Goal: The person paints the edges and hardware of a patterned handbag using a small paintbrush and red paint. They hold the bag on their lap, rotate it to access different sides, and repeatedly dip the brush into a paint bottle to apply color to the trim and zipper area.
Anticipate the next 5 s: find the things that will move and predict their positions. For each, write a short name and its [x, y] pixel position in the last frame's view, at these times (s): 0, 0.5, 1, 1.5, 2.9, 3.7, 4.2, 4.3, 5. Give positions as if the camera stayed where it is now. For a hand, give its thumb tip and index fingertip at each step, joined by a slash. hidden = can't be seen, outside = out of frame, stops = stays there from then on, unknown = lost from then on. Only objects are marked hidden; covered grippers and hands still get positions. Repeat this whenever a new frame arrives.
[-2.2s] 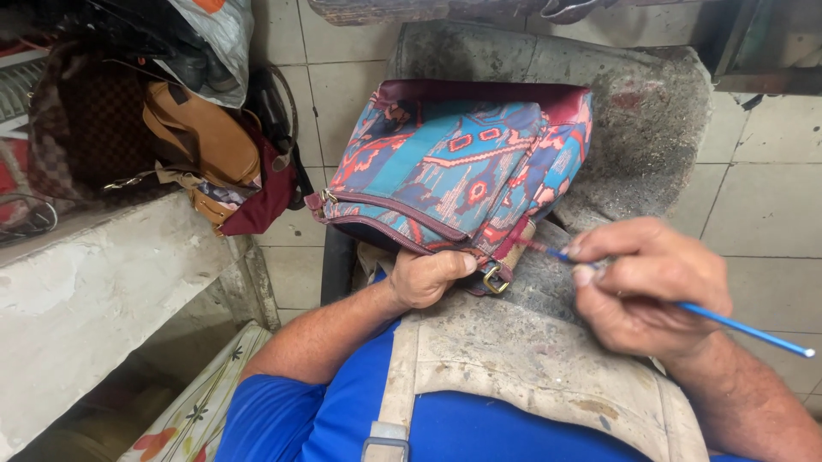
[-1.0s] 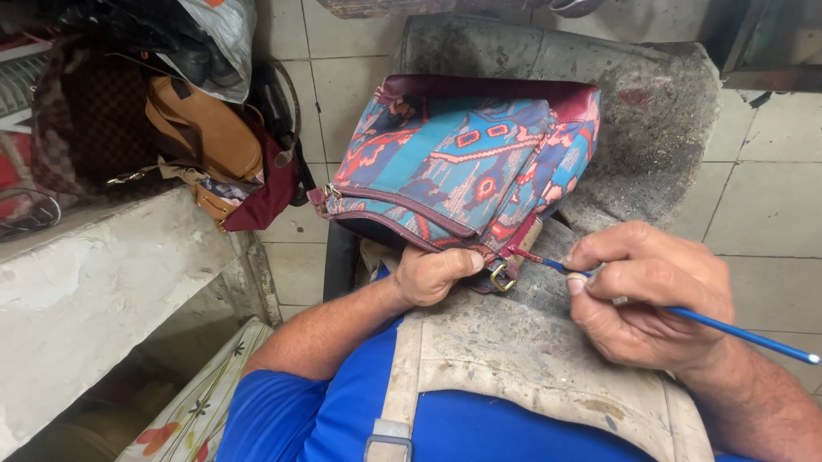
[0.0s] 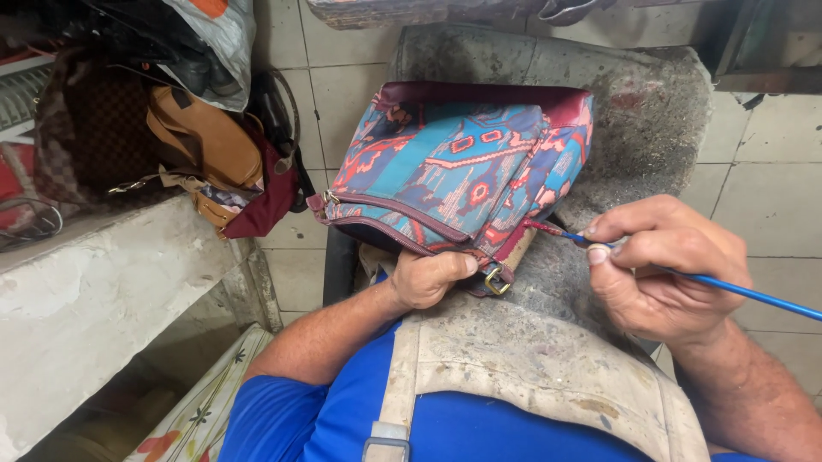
patterned handbag: [456, 168] [456, 168] [456, 168] [434, 151] [445, 156] [437, 153] [430, 150] [430, 149] [438, 153]
blue paintbrush: [674, 269] [680, 276] [674, 255] [523, 286] [654, 309] [552, 305] [537, 301] [530, 295] [635, 283]
left hand: [475, 261]/[497, 237] [474, 261]/[485, 245] [469, 259]/[493, 211] [418, 225]/[467, 191] [443, 238]/[479, 215] [428, 223]/[470, 200] [422, 220]/[465, 201] [419, 219]/[467, 206] [424, 226]/[464, 217]
right hand: [595, 246]/[616, 258] [606, 253]/[626, 267] [602, 250]/[630, 253] [509, 294]/[514, 297] [558, 283]/[581, 288] [523, 275]/[539, 291] [516, 319]/[522, 307] [512, 316]/[517, 303] [567, 274]/[582, 273]

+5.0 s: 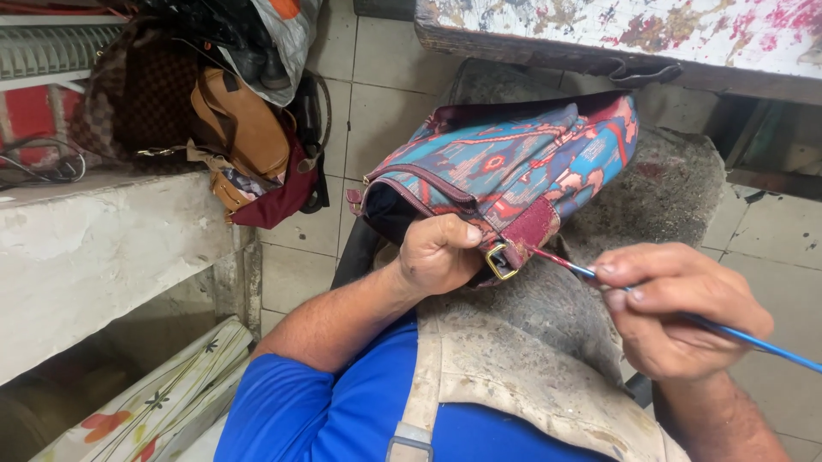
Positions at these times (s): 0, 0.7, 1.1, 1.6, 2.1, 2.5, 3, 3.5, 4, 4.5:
patterned handbag: [498, 169] [501, 178] stops
blue paintbrush: [676, 311] [683, 291] [680, 291] [679, 294] [691, 302] [700, 313] [700, 305] [721, 303] [719, 304] [732, 308]
left hand: [471, 233]/[510, 233] [483, 249]/[518, 249] [491, 252]/[524, 212] [511, 266]/[539, 273] [509, 259]/[522, 257] [513, 266]/[531, 235] [516, 268]/[537, 263] [503, 260]/[536, 241] [500, 260]/[535, 239] [500, 258]/[513, 253]
right hand: [610, 294]/[625, 295] [604, 270]/[630, 279] [601, 279]/[627, 293] [599, 281]/[633, 299] [606, 275]/[634, 291] [619, 277]/[646, 292] [619, 271]/[649, 286] [644, 261]/[673, 283] [643, 269]/[666, 286] [652, 271]/[683, 289]

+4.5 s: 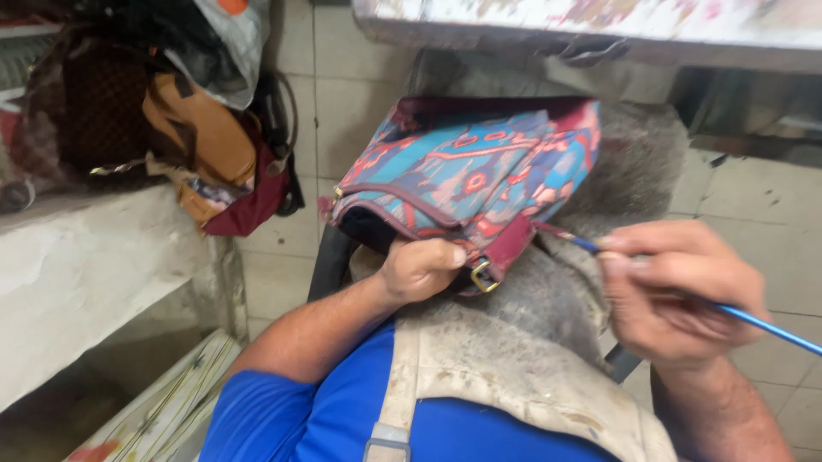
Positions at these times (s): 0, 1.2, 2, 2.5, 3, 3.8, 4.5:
patterned handbag: [465, 173] [388, 173] [496, 219] [508, 217] [513, 216] [550, 223] [549, 227]
blue paintbrush: [678, 287] outside [745, 268] [715, 287] [740, 305] [766, 304] [784, 318]
left hand: [465, 253]/[478, 247] [330, 229]/[356, 126] [501, 212]/[517, 193] [546, 198]/[572, 176] [560, 189]/[574, 149] [573, 196]/[624, 176] [575, 195]/[618, 173]
right hand: [603, 258]/[633, 272] outside [727, 283]/[783, 270] [663, 263]/[691, 279] [668, 264]/[696, 282] [712, 273]/[744, 291] [719, 276]/[744, 299]

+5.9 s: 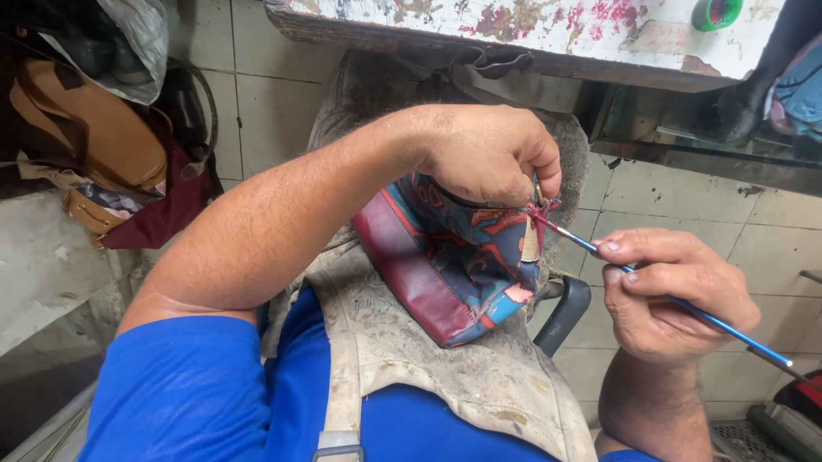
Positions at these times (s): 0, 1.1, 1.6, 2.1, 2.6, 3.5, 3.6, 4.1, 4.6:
patterned handbag: [452, 241] [457, 241] [460, 242] [460, 243] [464, 248] [485, 254] [485, 253] [503, 252] [495, 251]
blue paintbrush: [668, 294] [683, 290] [686, 292] [687, 288] [692, 297] [709, 310] [712, 318] [714, 309] [692, 333]
left hand: [514, 193]/[542, 206] [528, 201]/[556, 218] [535, 206]/[559, 217] [526, 211]/[559, 217] [522, 218]/[560, 219] [525, 214]/[567, 222] [524, 215]/[568, 222] [517, 214]/[569, 224] [514, 214]/[567, 224]
right hand: [608, 263]/[628, 281] [630, 265]/[659, 277] [631, 260]/[661, 280] [636, 254]/[666, 278] [633, 263]/[662, 282] [637, 277]/[659, 293] [633, 281]/[657, 300] [650, 278]/[681, 292] [626, 299]/[656, 314]

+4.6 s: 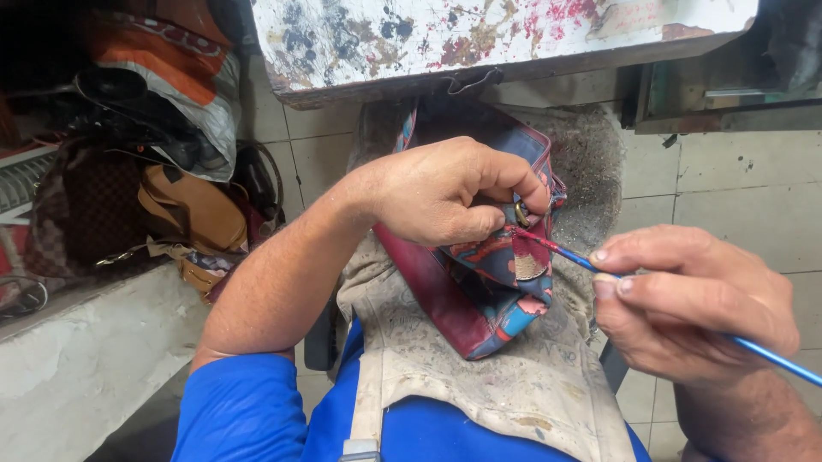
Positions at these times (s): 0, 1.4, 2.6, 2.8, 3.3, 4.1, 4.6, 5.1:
patterned handbag: [473, 254] [467, 251] [476, 251] [476, 251] [476, 255] [406, 252] [369, 298] [405, 304]
blue paintbrush: [668, 305] [678, 284] [686, 304] [685, 307] [679, 296] outside outside [632, 266]
left hand: [483, 218]/[537, 218] [488, 213]/[541, 211] [477, 215]/[529, 208] [475, 217]/[527, 210] [477, 222]/[533, 214] [374, 231]/[401, 165] [378, 247]/[428, 187] [426, 254]/[482, 195]
right hand: [597, 281]/[629, 292] [606, 265]/[632, 273] [607, 297]/[627, 299] [607, 297]/[631, 305] [596, 280]/[621, 286] outside outside [638, 274]/[673, 256]

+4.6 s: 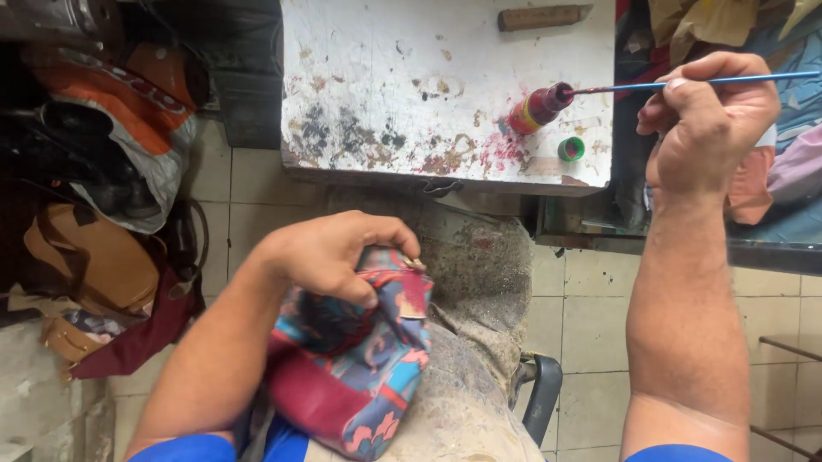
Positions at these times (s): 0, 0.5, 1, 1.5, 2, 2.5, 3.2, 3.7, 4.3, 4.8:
patterned handbag: [351, 346] [379, 356] [380, 360] [379, 362] [378, 361] [380, 362] [379, 362] [380, 362] [383, 360] [394, 351]
blue paintbrush: [691, 82] [558, 326] [551, 346] [553, 354] [552, 356] [549, 347] [548, 341] [541, 353] [549, 328] [564, 361]
left hand: [365, 300]/[412, 256] [401, 312]/[451, 267] [415, 308]/[464, 268] [417, 307]/[466, 269] [414, 309]/[466, 268] [415, 310]/[465, 270] [415, 311]/[465, 270] [417, 311]/[465, 272] [417, 312]/[468, 274] [419, 312]/[478, 272]
right hand: [676, 87]/[693, 71] [562, 333]/[584, 319] [529, 336]/[548, 342] [524, 343]/[544, 347] [521, 343]/[541, 347] [514, 335]/[537, 342] [511, 341]/[530, 348] [504, 342]/[526, 348] [516, 334]/[533, 347] [529, 347]/[550, 362]

